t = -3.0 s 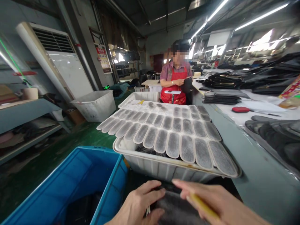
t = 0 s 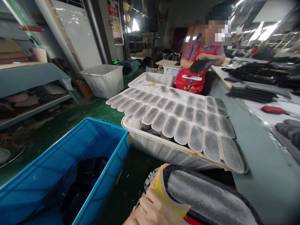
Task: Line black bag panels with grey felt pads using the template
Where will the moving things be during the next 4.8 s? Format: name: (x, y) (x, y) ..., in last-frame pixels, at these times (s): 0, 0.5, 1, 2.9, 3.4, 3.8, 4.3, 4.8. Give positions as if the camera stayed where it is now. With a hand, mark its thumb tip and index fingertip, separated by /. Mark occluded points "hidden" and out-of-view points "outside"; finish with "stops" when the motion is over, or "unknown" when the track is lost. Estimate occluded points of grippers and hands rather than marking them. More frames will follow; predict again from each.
yellow plastic template: (163, 193) (152, 189) (266, 208) outside stops
black bag with grey felt base: hidden hidden (233, 221) hidden outside stops
black oval leather panel: hidden hidden hidden hidden hidden hidden outside (225, 211)
right hand: (140, 214)/(140, 219) (139, 204)/(139, 199) (265, 195)/(264, 201) outside unknown

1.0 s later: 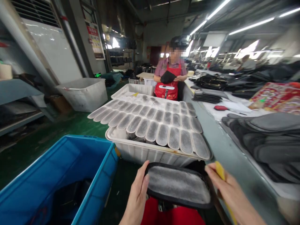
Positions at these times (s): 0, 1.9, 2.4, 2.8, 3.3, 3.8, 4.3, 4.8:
yellow plastic template: (223, 182) outside stops
black bag with grey felt base: (178, 186) hidden (189, 206) (189, 206) (189, 206) (189, 206) (189, 206) (180, 186)
black oval leather panel: hidden outside hidden (259, 199) (189, 187) (181, 185) (189, 176) (251, 174)
right hand: (204, 167)/(207, 172) outside unknown

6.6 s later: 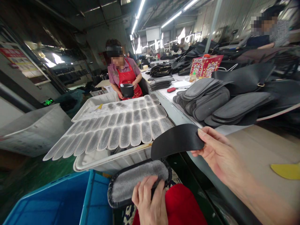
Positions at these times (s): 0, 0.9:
black oval leather panel: (178, 140) (132, 180)
left hand: (158, 186)/(163, 181) (96, 185)/(102, 195)
right hand: (197, 130)/(199, 137) (160, 156)/(167, 165)

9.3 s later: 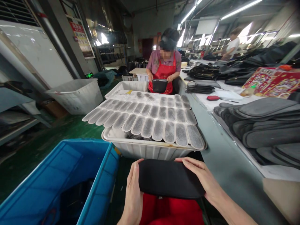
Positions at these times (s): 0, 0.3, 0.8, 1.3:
black bag with grey felt base: (170, 187) (167, 186) (157, 181) (160, 181)
black oval leather panel: (170, 178) (167, 174) (149, 164) (157, 175)
left hand: (138, 164)/(141, 159) (135, 163)/(140, 160) (138, 160)/(141, 156) (131, 163)/(132, 157)
right hand: (182, 159)/(176, 160) (176, 152)/(171, 153) (162, 152)/(149, 147) (148, 160)/(141, 159)

